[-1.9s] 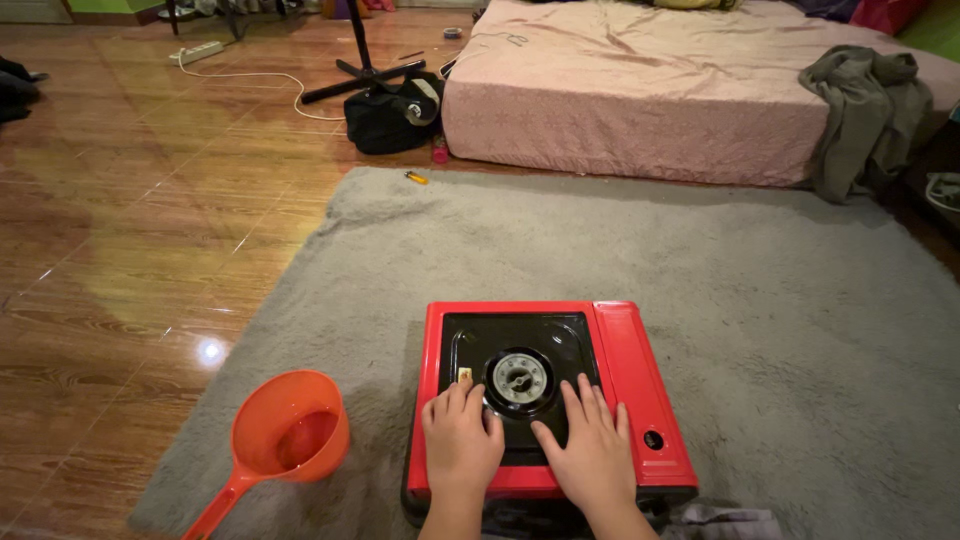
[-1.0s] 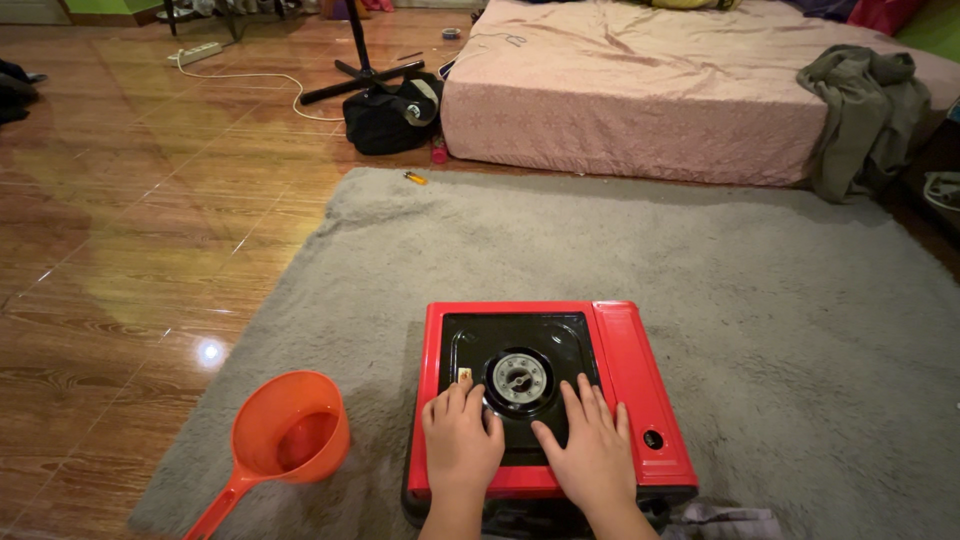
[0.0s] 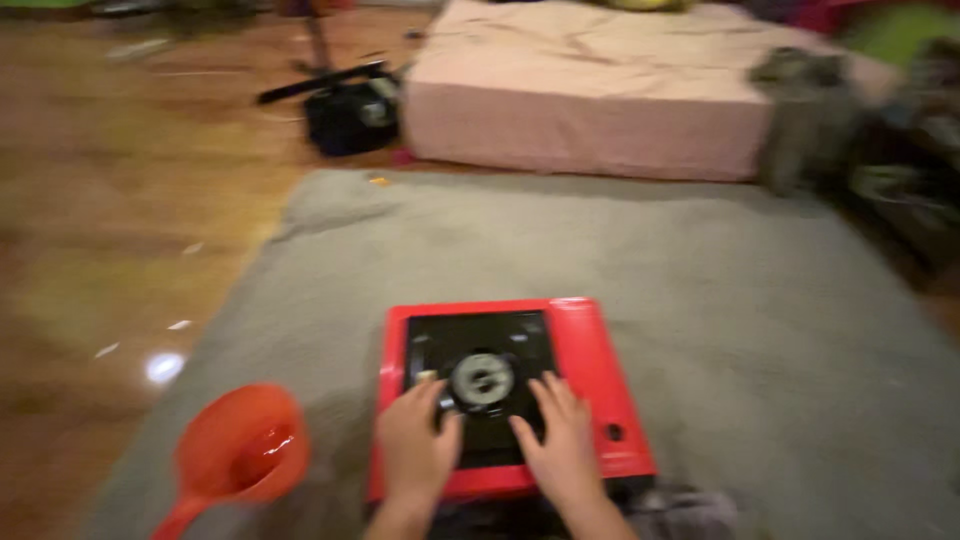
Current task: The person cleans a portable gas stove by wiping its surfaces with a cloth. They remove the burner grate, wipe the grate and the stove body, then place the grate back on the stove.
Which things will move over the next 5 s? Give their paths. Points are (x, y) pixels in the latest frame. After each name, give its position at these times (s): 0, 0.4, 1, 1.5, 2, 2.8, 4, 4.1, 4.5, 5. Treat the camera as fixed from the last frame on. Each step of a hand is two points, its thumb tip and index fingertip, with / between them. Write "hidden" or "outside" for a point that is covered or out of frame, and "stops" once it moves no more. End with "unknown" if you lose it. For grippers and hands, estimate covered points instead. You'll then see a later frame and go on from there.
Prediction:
gray cleaning cloth: (687, 515) (687, 515) (715, 488) (435, 457) (207, 396) (202, 384) (226, 423) (237, 421) (204, 357) (329, 345)
left hand: (454, 413)/(438, 382) (580, 454)/(580, 421) outside/(663, 498) (462, 470)/(446, 414) (285, 430)/(266, 405) (249, 415)/(241, 402) (261, 390)/(287, 400) (269, 390)/(276, 389) (377, 387)/(322, 357) (410, 411)/(392, 384)
right hand: (513, 418)/(537, 379) (671, 461)/(685, 435) (713, 481)/(733, 491) (491, 482)/(486, 428) (344, 399)/(333, 376) (338, 370)/(352, 379) (288, 418)/(296, 423) (298, 413)/(313, 416) (410, 354)/(404, 313) (448, 387)/(427, 361)

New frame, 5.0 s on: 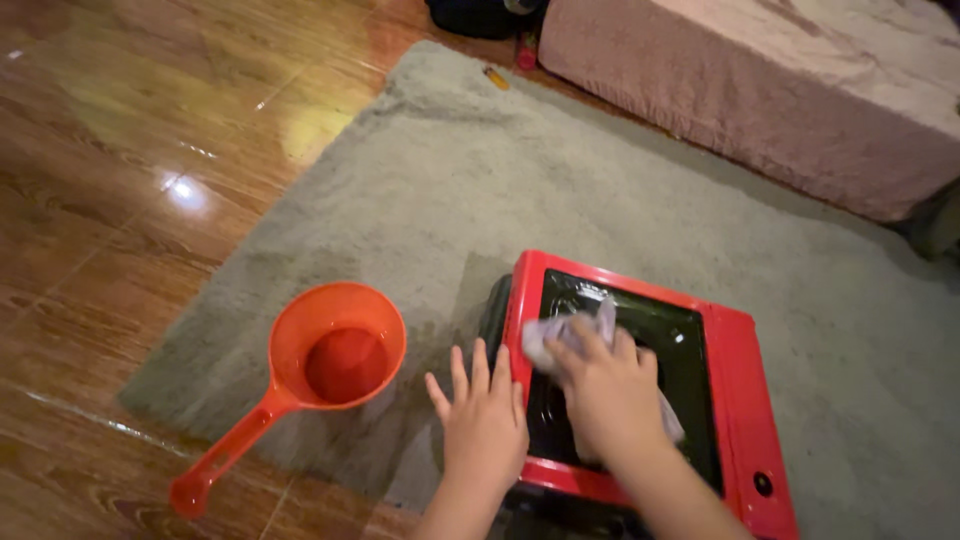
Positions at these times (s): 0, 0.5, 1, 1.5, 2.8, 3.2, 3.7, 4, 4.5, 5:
gray cleaning cloth: (578, 342) (572, 390) (564, 311) (533, 334) (646, 325) (591, 394) (709, 477) (641, 456) (589, 363) (587, 362)
left hand: (516, 388)/(499, 349) (517, 401)/(514, 358) (511, 399)/(506, 348) (505, 392)/(494, 354) (524, 393)/(520, 346) (528, 380)/(521, 355) (565, 424)/(552, 363) (548, 416)/(538, 362) (533, 418)/(530, 365) (533, 413)/(532, 368)
right hand: (570, 378)/(552, 339) (569, 435)/(542, 392) (564, 332)/(547, 303) (535, 363)/(512, 336) (635, 315)/(640, 290) (566, 423)/(546, 390) (717, 517)/(693, 478) (632, 485)/(621, 449) (573, 387)/(560, 350) (577, 391)/(560, 349)

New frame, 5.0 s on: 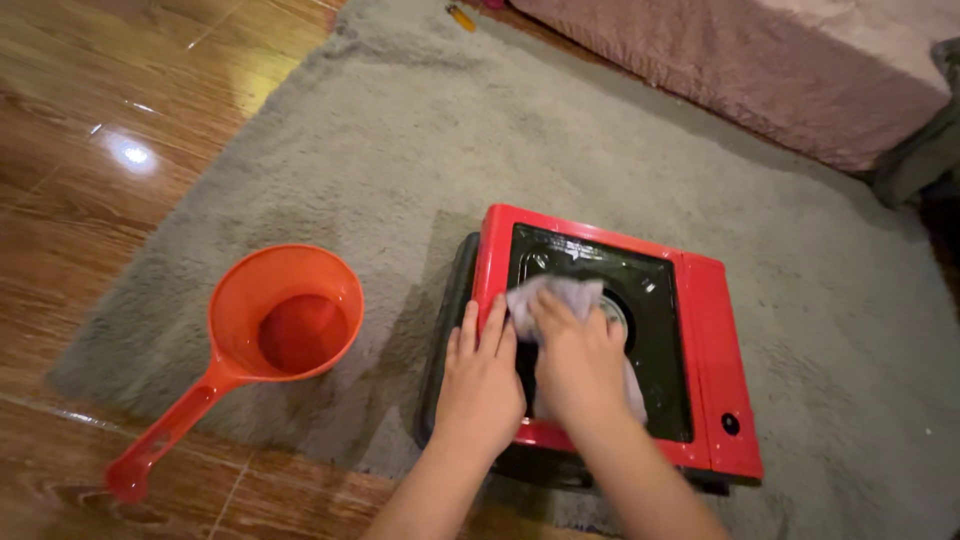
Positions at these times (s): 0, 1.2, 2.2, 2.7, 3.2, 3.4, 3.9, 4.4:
gray cleaning cloth: (562, 312) (572, 364) (561, 311) (573, 369) (558, 298) (570, 350) (679, 407) (569, 408)
right hand: (552, 342)/(534, 300) (571, 410)/(547, 365) (552, 347)/(538, 298) (571, 405)/(547, 363) (549, 334)/(535, 286) (560, 394)/(544, 339) (650, 431)/(662, 386) (576, 460)/(550, 411)

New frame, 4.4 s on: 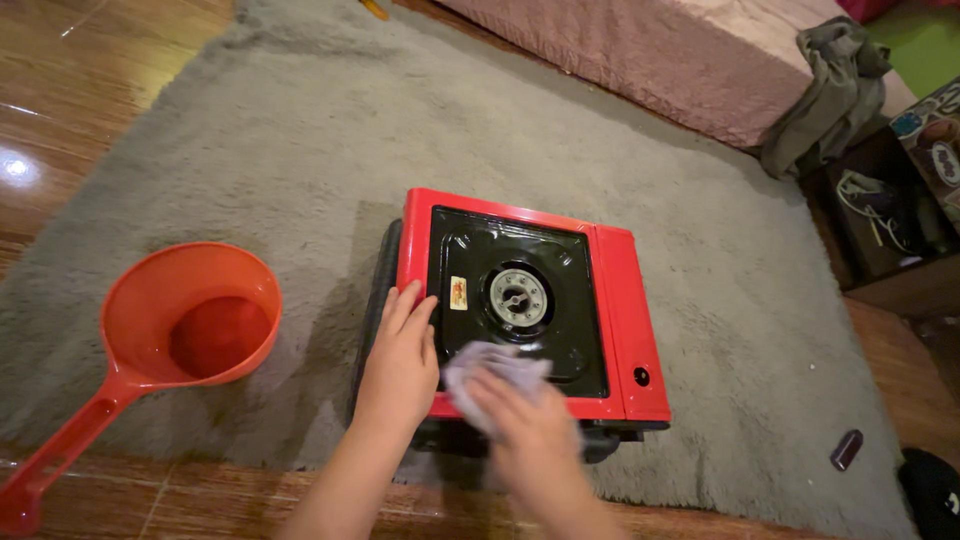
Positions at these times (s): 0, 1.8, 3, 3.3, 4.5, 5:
gray cleaning cloth: (495, 378) (635, 270) (660, 285) (652, 346) (672, 345) (669, 345)
black square burner grate: (518, 301) (518, 301) (518, 301) (518, 301) (657, 289) (566, 316)
left hand: (428, 329)/(429, 301) (430, 332)/(426, 286) (464, 353)/(459, 298) (549, 387)/(540, 330) (680, 352)/(623, 293) (551, 358)/(563, 335)
right hand: (504, 426)/(476, 382) (610, 258)/(613, 242) (630, 291)/(636, 268) (623, 369)/(631, 332) (663, 350)/(663, 337) (653, 348)/(657, 333)

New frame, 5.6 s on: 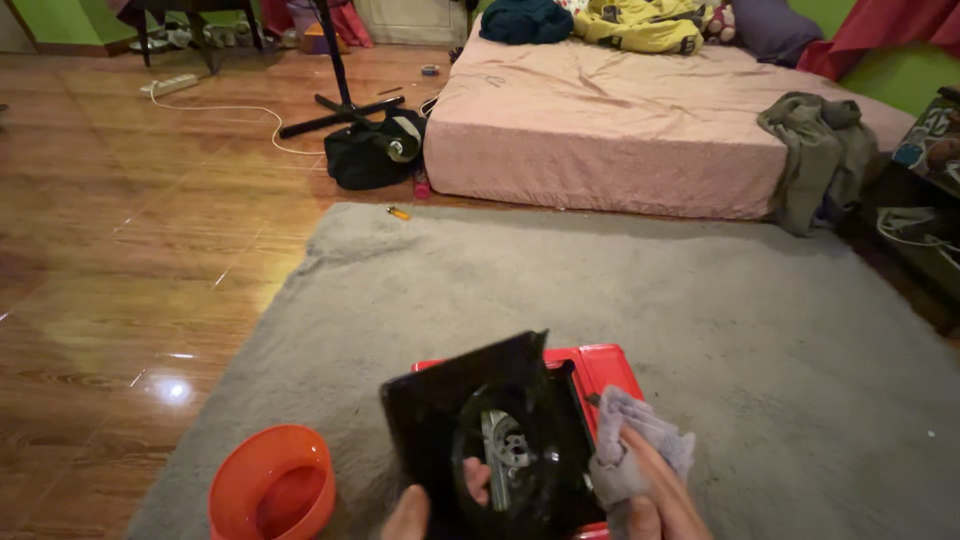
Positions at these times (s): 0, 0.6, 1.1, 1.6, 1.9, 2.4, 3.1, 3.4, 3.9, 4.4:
gray cleaning cloth: (638, 442) (495, 524) outside outside outside outside outside outside outside (614, 438)
black square burner grate: (492, 447) (515, 452) (509, 458) (490, 457) (487, 458) (489, 460) (494, 474) (498, 484) (498, 482) (509, 498)
left hand: (430, 482)/(452, 464) (423, 510)/(454, 474) (429, 517)/(455, 474) (384, 491)/(437, 467) (382, 499)/(437, 473) (380, 492)/(439, 470) (414, 487)/(442, 466) (434, 487)/(426, 473) (451, 502)/(387, 463) (458, 519)/(400, 463)
right hand: (644, 492)/(640, 444) outside/(469, 514) outside/(496, 518) outside/(522, 523) outside/(525, 526) outside/(555, 517) outside outside outside (608, 465)/(602, 433)

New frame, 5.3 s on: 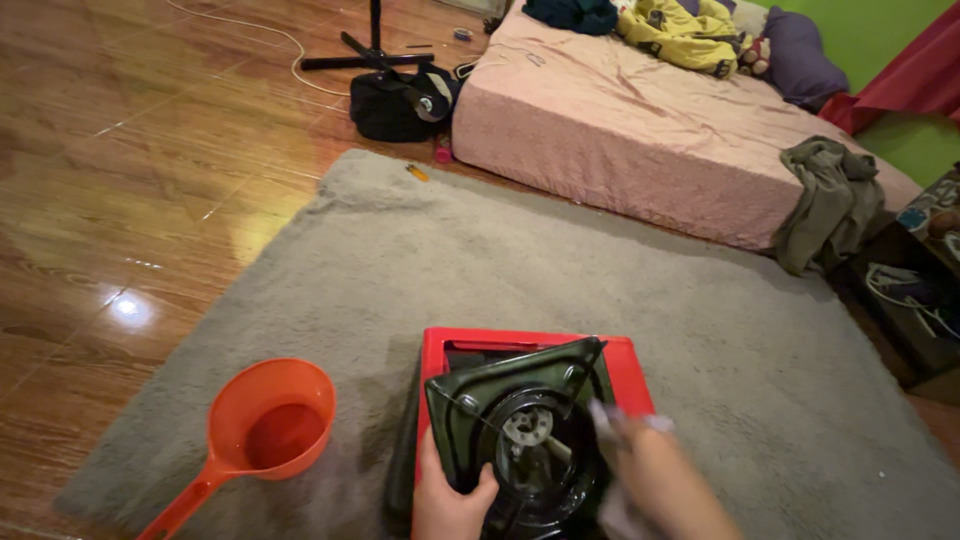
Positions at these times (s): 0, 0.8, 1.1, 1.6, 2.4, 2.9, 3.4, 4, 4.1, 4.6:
gray cleaning cloth: (622, 450) (589, 379) (614, 384) (556, 389) (605, 377) (578, 401) (587, 410) (718, 416) (694, 467) (694, 490)
black square burner grate: (530, 451) (546, 447) (551, 451) (544, 449) (549, 444) (556, 458) (556, 462) (551, 442) (549, 442) (537, 448)
left hand: (489, 468)/(440, 417) (510, 474)/(453, 421) (512, 476)/(459, 410) (512, 475)/(458, 402) (512, 466)/(460, 405) (518, 476)/(477, 404) (522, 487)/(486, 405) (491, 461)/(439, 393) (487, 460)/(434, 390) (473, 450)/(427, 378)
right hand: (599, 426)/(600, 413) (576, 397)/(556, 373) (598, 411)/(580, 388) (550, 429)/(523, 397) (598, 381)/(587, 351) (566, 386)/(534, 354) (559, 392)/(528, 371) (729, 359)/(711, 347) (694, 391)/(678, 375) (695, 460)/(695, 428)

